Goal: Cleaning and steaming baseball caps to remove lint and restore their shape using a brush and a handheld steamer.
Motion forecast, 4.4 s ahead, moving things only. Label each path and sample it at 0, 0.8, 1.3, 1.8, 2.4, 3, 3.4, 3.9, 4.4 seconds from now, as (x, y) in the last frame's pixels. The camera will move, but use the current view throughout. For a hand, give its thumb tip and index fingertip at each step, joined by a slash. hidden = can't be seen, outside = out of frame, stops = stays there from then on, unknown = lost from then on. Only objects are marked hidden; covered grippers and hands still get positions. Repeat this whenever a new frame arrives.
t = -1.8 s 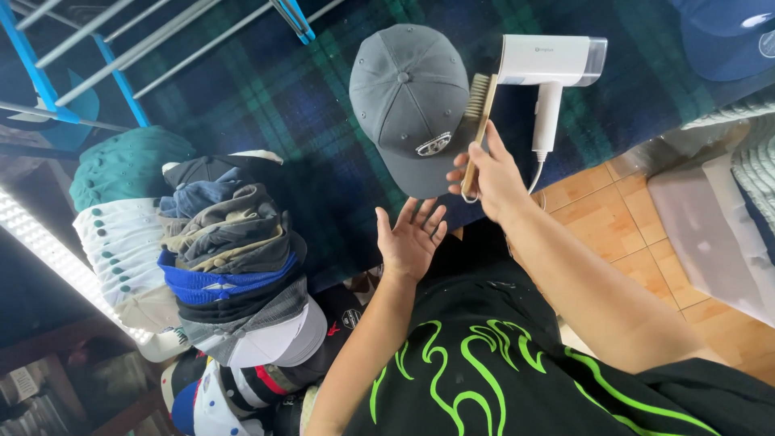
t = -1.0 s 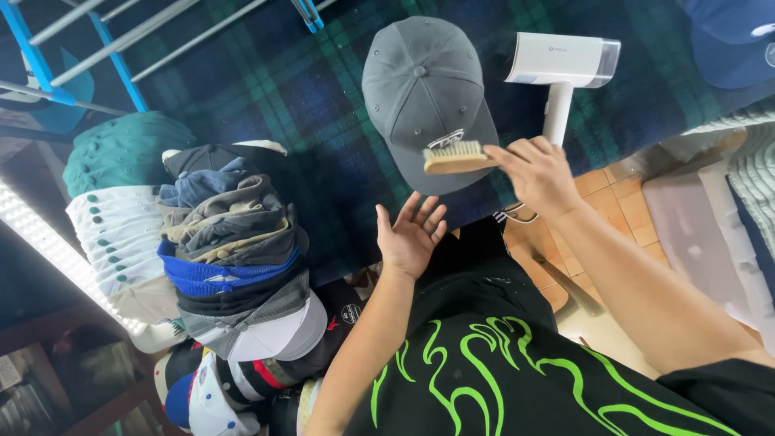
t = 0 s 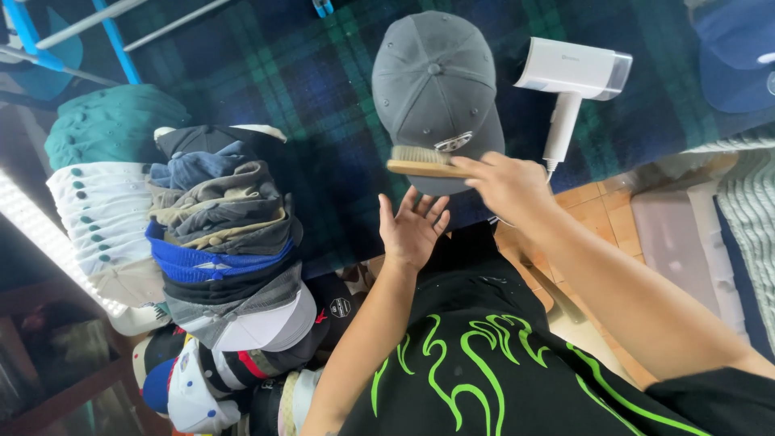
wooden cleaning brush: (441, 166) (539, 73) (533, 69) (513, 83) (507, 55) outside outside outside (368, 50)
left hand: (377, 196)/(419, 186) (367, 189)/(404, 173) (357, 172)/(391, 158) (387, 117)/(367, 107) (428, 77)/(392, 46) (425, 76)/(393, 46) (424, 70)/(394, 52) (418, 72)/(389, 59) (410, 51)/(349, 59)
right hand: (471, 178)/(452, 162) (556, 99)/(557, 105) (549, 99)/(550, 113) (540, 110)/(528, 116) (535, 82)/(522, 95) outside outside outside (417, 89)/(398, 68)

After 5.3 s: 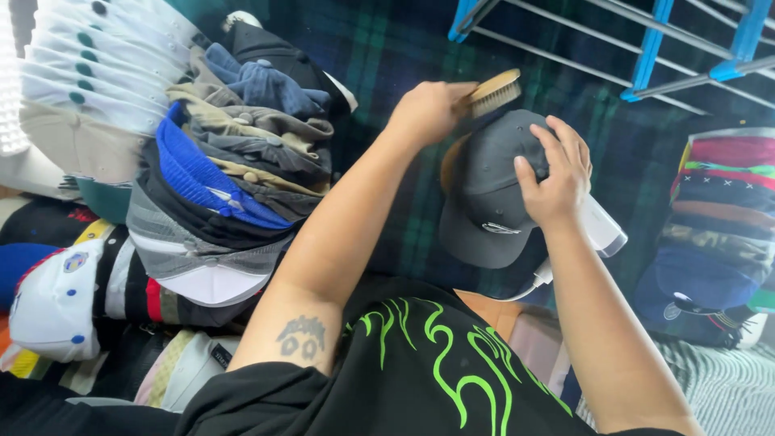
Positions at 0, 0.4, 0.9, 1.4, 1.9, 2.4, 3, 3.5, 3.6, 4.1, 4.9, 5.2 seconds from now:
wooden cleaning brush: (483, 97) (485, 107) (494, 111) (467, 124) (441, 149) (450, 170) (431, 186) (479, 174) (469, 157) (580, 188) (636, 192) (629, 206)
left hand: (476, 108)/(464, 95) (470, 120)/(480, 99) (477, 119)/(491, 103) (452, 142)/(458, 117) (426, 165)/(428, 143) (441, 205)/(435, 172) (426, 214)/(420, 187) (455, 216)/(467, 185) (453, 197)/(456, 160) (534, 214)/(555, 201) (583, 219)/(612, 186) (595, 226)/(596, 199)
right hand: (520, 156)/(535, 128) (525, 158)/(534, 131) (528, 157)/(533, 133) (529, 157)/(534, 134) (531, 157)/(536, 134) (531, 155)/(537, 133) (532, 154)/(537, 132) (556, 152)/(553, 135) (566, 153)/(556, 137) (513, 222)/(566, 189) (499, 259)/(492, 246) (506, 253)/(495, 243)

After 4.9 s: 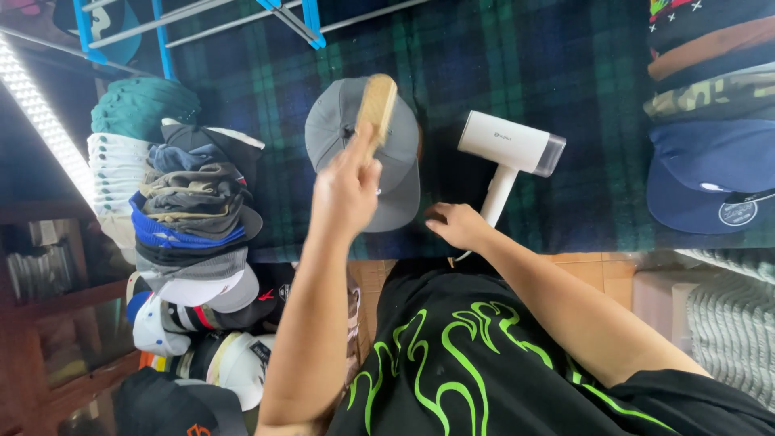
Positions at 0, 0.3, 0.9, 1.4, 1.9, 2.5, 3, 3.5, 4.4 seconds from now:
wooden cleaning brush: (372, 121) (420, 131) (450, 164) (452, 180) (489, 187) stops
white handheld steamer: (510, 153) (510, 153) (515, 152) (516, 152) (545, 157) (472, 149) (459, 169) (459, 178) (456, 82)
left hand: (375, 163)/(367, 125) (413, 162)/(419, 135) (446, 202)/(454, 178) (458, 226)/(464, 202) (470, 229)/(478, 220) (360, 155)/(351, 123) (368, 163)/(353, 125) (368, 165)/(354, 125) (366, 132)/(342, 105)
right hand: (423, 223)/(429, 213) (414, 216)/(419, 209) (522, 181)/(515, 178) (498, 176)/(517, 175) (529, 195)/(534, 182) (464, 181)/(471, 177) (449, 201)/(457, 195) (449, 210)/(457, 202) (460, 120)/(465, 115)

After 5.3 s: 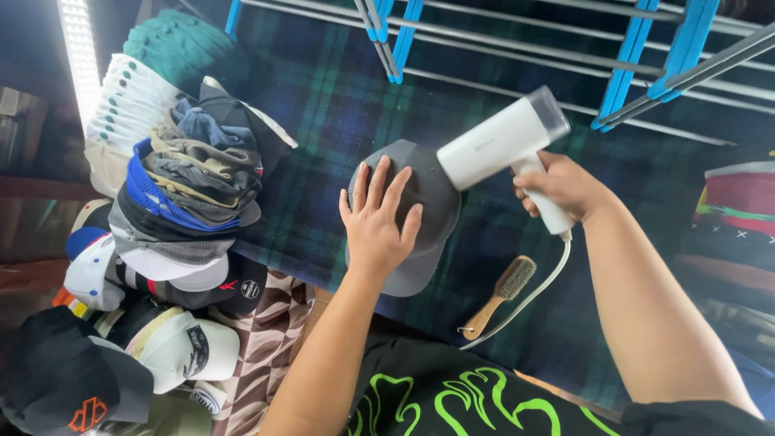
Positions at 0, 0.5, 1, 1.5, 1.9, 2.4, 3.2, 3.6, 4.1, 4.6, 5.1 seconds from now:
white handheld steamer: (509, 145) (499, 126) (467, 98) (418, 99) (412, 104) (412, 133) (321, 190) (318, 188) (322, 166) (298, 146) (302, 118)
left hand: (418, 208)/(409, 171) (419, 209)/(410, 171) (419, 205)/(386, 164) (420, 202)/(370, 164) (426, 203)/(368, 165) (400, 219)/(363, 187) (349, 209)/(346, 198) (326, 221)/(324, 208) (322, 211)/(312, 179) (286, 184)/(302, 157) (291, 145)/(303, 144)
right hand: (515, 181)/(516, 177) (513, 161)/(511, 153) (488, 126)/(486, 121) (450, 117)/(451, 99) (443, 123)/(456, 116) (453, 162)/(452, 137) (341, 272)/(355, 209) (393, 205)/(386, 196) (427, 187)/(424, 168) (429, 179)/(429, 163) (429, 179)/(431, 166)

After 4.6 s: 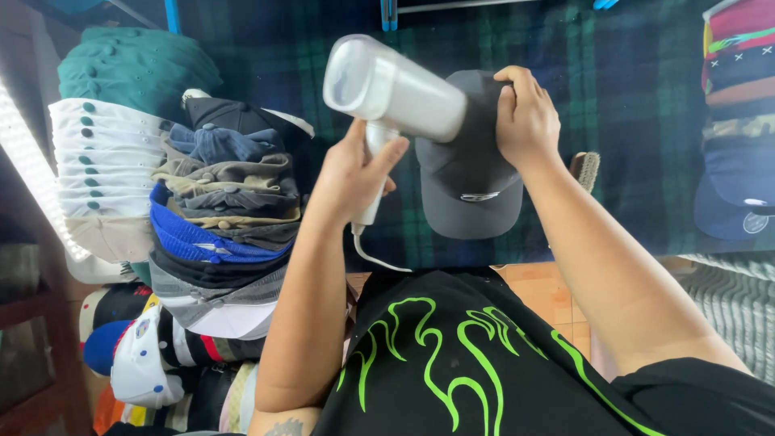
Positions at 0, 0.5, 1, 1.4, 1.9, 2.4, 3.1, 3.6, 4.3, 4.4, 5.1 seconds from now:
white handheld steamer: (391, 98) (371, 71) (383, 58) (396, 51) (383, 70) (366, 115) (377, 172) (396, 222) (410, 211) (409, 209) (459, 238)
left hand: (402, 142)/(388, 114) (374, 104)/(371, 104) (379, 75)/(374, 88) (389, 64)/(385, 79) (377, 89)/(370, 101) (367, 135)/(366, 143) (391, 197)/(389, 199) (419, 244)/(412, 240) (444, 238)/(396, 228) (444, 236)/(395, 228) (486, 268)/(458, 267)
right hand: (511, 92)/(500, 79) (512, 92)/(504, 81) (514, 94)/(505, 82) (516, 96)/(508, 83) (513, 95)/(508, 82) (514, 90)/(509, 79) (513, 93)/(509, 73) (490, 109)/(479, 93) (485, 106)/(479, 92) stops

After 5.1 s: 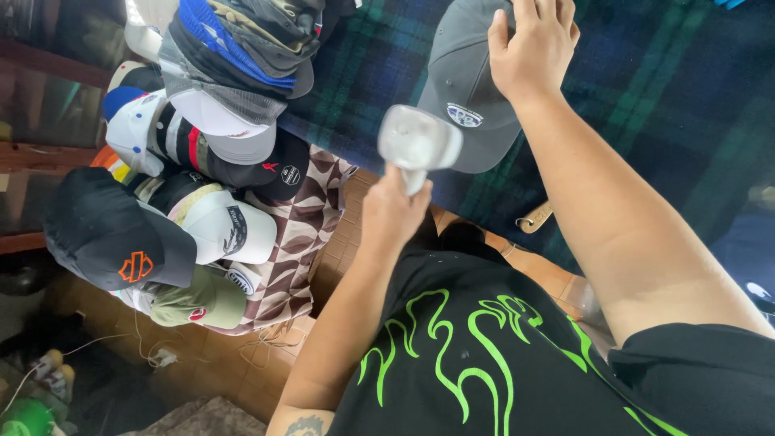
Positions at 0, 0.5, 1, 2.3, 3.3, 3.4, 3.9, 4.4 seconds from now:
white handheld steamer: (418, 143) (483, 174) (571, 155) (367, 117) (542, 181) (537, 186) (567, 159) (566, 153)
left hand: (426, 184)/(404, 172) (465, 202)/(453, 157) (511, 175)/(544, 132) (375, 147)/(367, 144) (447, 116)/(471, 85) (457, 98)/(480, 65) (473, 109)/(506, 71) (483, 113)/(516, 67)
right hand: (500, 13)/outside (505, 35)/outside (513, 45)/outside (510, 149)/(532, 121) (512, 187)/(511, 182) (512, 191)/(509, 188) (547, 168)/(547, 167) (552, 153)/(547, 165)

